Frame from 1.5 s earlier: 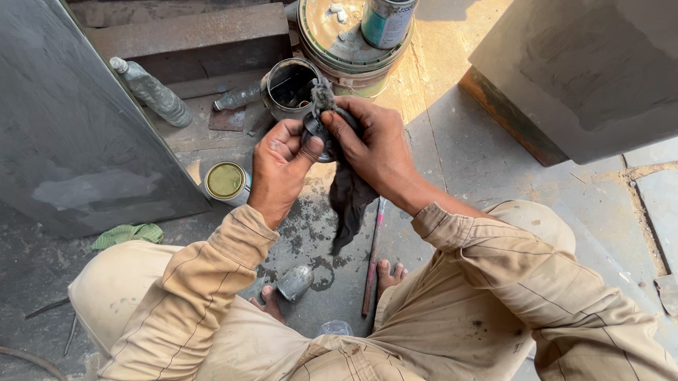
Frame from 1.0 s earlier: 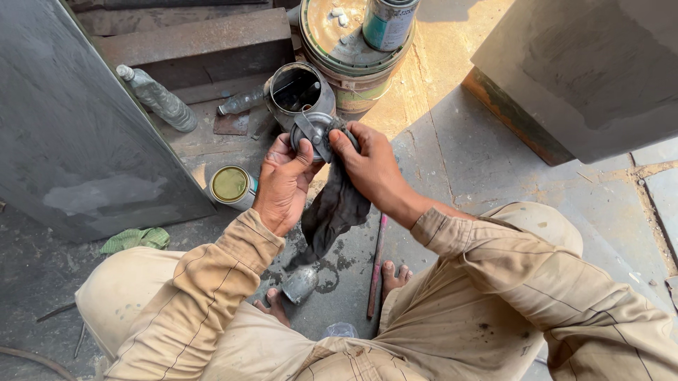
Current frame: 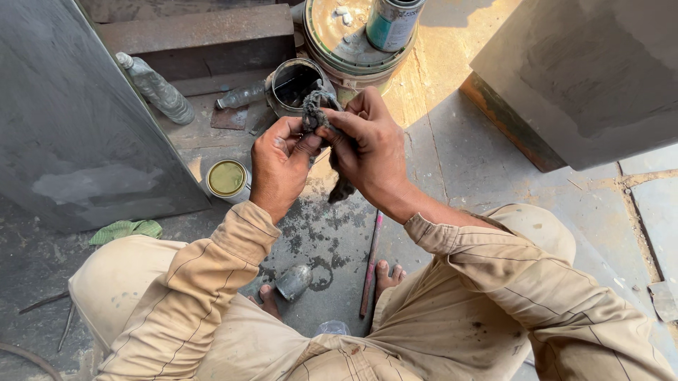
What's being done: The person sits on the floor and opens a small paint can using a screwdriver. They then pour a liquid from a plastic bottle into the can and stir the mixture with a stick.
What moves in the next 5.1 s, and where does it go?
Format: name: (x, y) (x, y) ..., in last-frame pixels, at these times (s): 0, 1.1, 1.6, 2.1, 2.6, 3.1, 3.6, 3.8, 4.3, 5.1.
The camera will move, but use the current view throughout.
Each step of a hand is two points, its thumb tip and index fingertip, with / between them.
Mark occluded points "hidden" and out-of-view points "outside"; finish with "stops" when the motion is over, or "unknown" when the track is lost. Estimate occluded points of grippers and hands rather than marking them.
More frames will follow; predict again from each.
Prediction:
dark dirty rag: (334, 143) (312, 138) (362, 200) (360, 155) (383, 141) (408, 129) (434, 128) (421, 128) (366, 130) (398, 111)
round metal spray gun cup lid: (310, 122) (309, 124) (276, 207) (244, 235) (210, 265) stops
metal spray gun cup: (293, 282) (293, 282) (293, 282) (293, 282) (300, 256) (292, 175) (285, 182) (285, 178) (302, 177) (316, 254)
left hand: (319, 136)/(317, 126) (286, 126)/(299, 134) (275, 194)/(267, 202) (267, 253)/(252, 244) (311, 273)/(283, 270) (257, 153)/(297, 183) (304, 209)/(275, 177) (304, 207)/(278, 167) (305, 207)/(296, 165) (305, 278)/(317, 251)
right hand: (327, 130)/(328, 109) (316, 150)/(320, 146) (331, 162)/(335, 155) (346, 156)/(353, 154) (402, 102)/(401, 102) (416, 95)/(417, 86) (427, 71)/(426, 63) (423, 81)/(419, 74) (367, 140)/(360, 120) (427, 101)/(407, 90)

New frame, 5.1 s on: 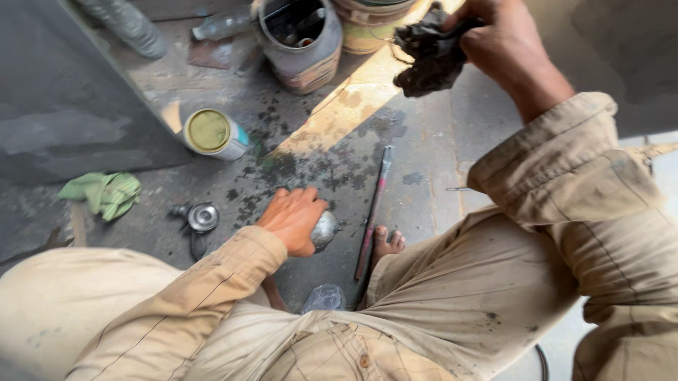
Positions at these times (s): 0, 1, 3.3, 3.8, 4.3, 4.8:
dark dirty rag: (430, 53) (391, 108) stops
metal spray gun cup: (322, 228) (314, 237) (233, 206) stops
small white and teal paint can: (218, 135) (218, 135) (218, 135) (247, 152) (240, 156) (298, 170)
gold paint can lid: (208, 130) (208, 130) (208, 130) (239, 149) (234, 150) (295, 169)
left hand: (306, 241)/(321, 212) (308, 251)/(297, 223) (228, 146)/(202, 93) (239, 183)/(215, 111) (245, 163)/(219, 108) (295, 183)/(296, 122)
right hand: (472, 43)/(449, 25) (427, 112)/(416, 77) (438, 283)/(450, 280) (454, 224)/(452, 221) (514, 220)/(501, 219) (594, 155)/(566, 158)

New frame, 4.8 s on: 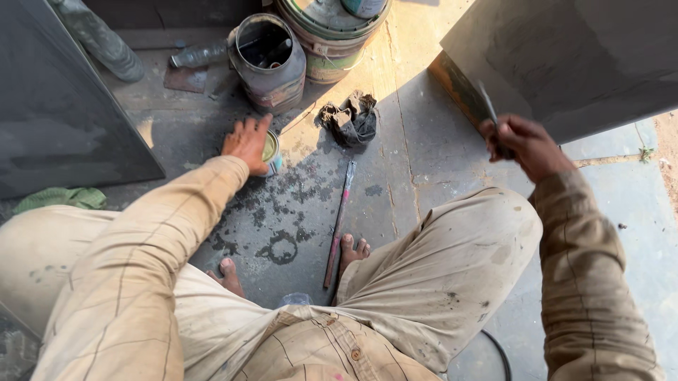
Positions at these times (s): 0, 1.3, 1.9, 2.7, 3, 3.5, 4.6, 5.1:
small white and teal paint can: (268, 153) (260, 144) (261, 208) (268, 223) (263, 222) (282, 176) (267, 148) (266, 149)
gold paint can lid: (266, 146) (256, 137) hidden hidden hidden (284, 155) (263, 141) (264, 143)
small screwdriver: (492, 114) (291, 151) (299, 107) (314, 114) (316, 114) (322, 107) (328, 113) (294, 155)
left hand: (264, 172)/(266, 116) (247, 170)/(264, 114) (271, 191)/(246, 187) (279, 198)/(258, 208) (277, 196)/(258, 206) (291, 180)/(272, 141) (264, 174)/(259, 115) (266, 125)/(258, 112)
right hand: (499, 124)/(482, 131) (295, 151)/(304, 152) (315, 109)/(325, 100) (331, 114)/(335, 104) (336, 110)/(335, 101) (338, 104)/(344, 98) (345, 116)/(348, 114) (299, 156)/(308, 157)

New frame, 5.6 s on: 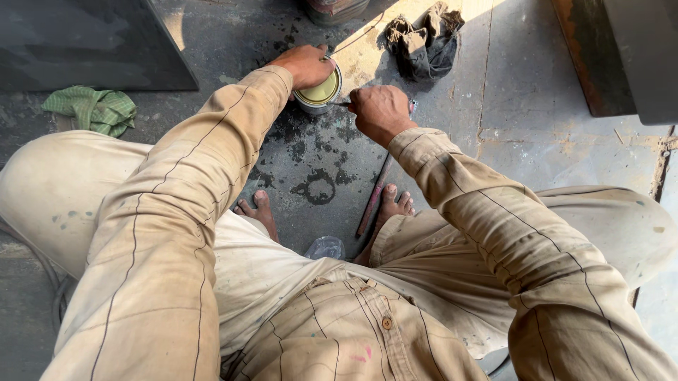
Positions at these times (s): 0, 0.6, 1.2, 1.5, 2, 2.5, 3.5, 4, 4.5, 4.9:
small white and teal paint can: (318, 91) (320, 85) (319, 88) (320, 88) (324, 90) (324, 90) (331, 90) (329, 93) (334, 95) (352, 94)
gold paint can lid: (318, 83) (321, 79) (320, 80) (320, 80) (326, 82) (330, 79) (329, 80) (316, 62) (312, 47) (350, 46)
small screwdriver: (344, 104) (341, 100) (338, 102) (333, 108) (325, 118) (328, 170) (354, 189) stops
left hand: (331, 61)/(321, 44) (332, 65)/(323, 39) (327, 69)/(320, 40) (326, 73)/(317, 38) (335, 71)/(312, 37) (337, 101)/(334, 47) (338, 93)/(346, 58) (322, 50)/(335, 41) (302, 6)/(331, 28) outside/(372, 36)
right hand: (352, 107)/(362, 110) (357, 103)/(357, 107) (349, 109)/(343, 110) (341, 117)/(335, 112) (330, 123)/(331, 118) (329, 173)/(330, 167) (316, 119)/(347, 67) (318, 123)/(347, 74) (326, 122)/(353, 80) (340, 123)/(368, 73)

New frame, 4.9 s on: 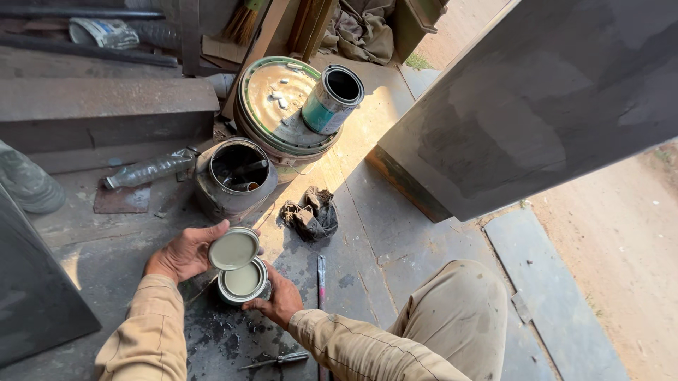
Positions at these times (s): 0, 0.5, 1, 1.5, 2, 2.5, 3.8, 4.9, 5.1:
gold paint can lid: (233, 249) (268, 253) (267, 271) (240, 258) (245, 265) (271, 261) (242, 272) (241, 268) (241, 264)
left hand: (224, 220)/(249, 235) (271, 233)/(279, 234) (263, 251)/(272, 245) (243, 242)/(258, 240) (233, 246)/(255, 243) (261, 245)/(274, 236) (252, 288)/(244, 251) (247, 297)/(238, 243) (248, 294)/(235, 234)
right hand: (240, 310)/(253, 259) (273, 307)/(275, 256) (339, 305)/(313, 260) (341, 301)/(314, 280) (339, 308)/(310, 275) (345, 294)/(319, 254) (338, 309)/(313, 267) (288, 280)/(281, 261) (279, 312)/(264, 257)

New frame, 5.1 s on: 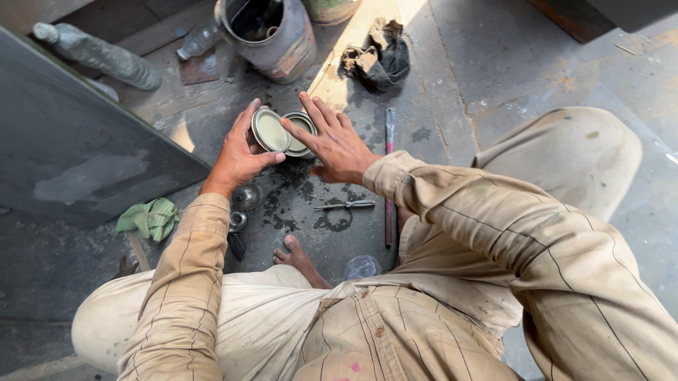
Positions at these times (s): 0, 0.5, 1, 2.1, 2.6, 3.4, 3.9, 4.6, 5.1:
right hand: (316, 175)/(282, 122) (312, 197)/(259, 142) (312, 183)/(273, 126) (312, 194)/(289, 136) (312, 185)/(281, 134) (312, 180)/(278, 131) (315, 167)/(287, 140) (318, 170)/(298, 145) (301, 173)/(266, 121)

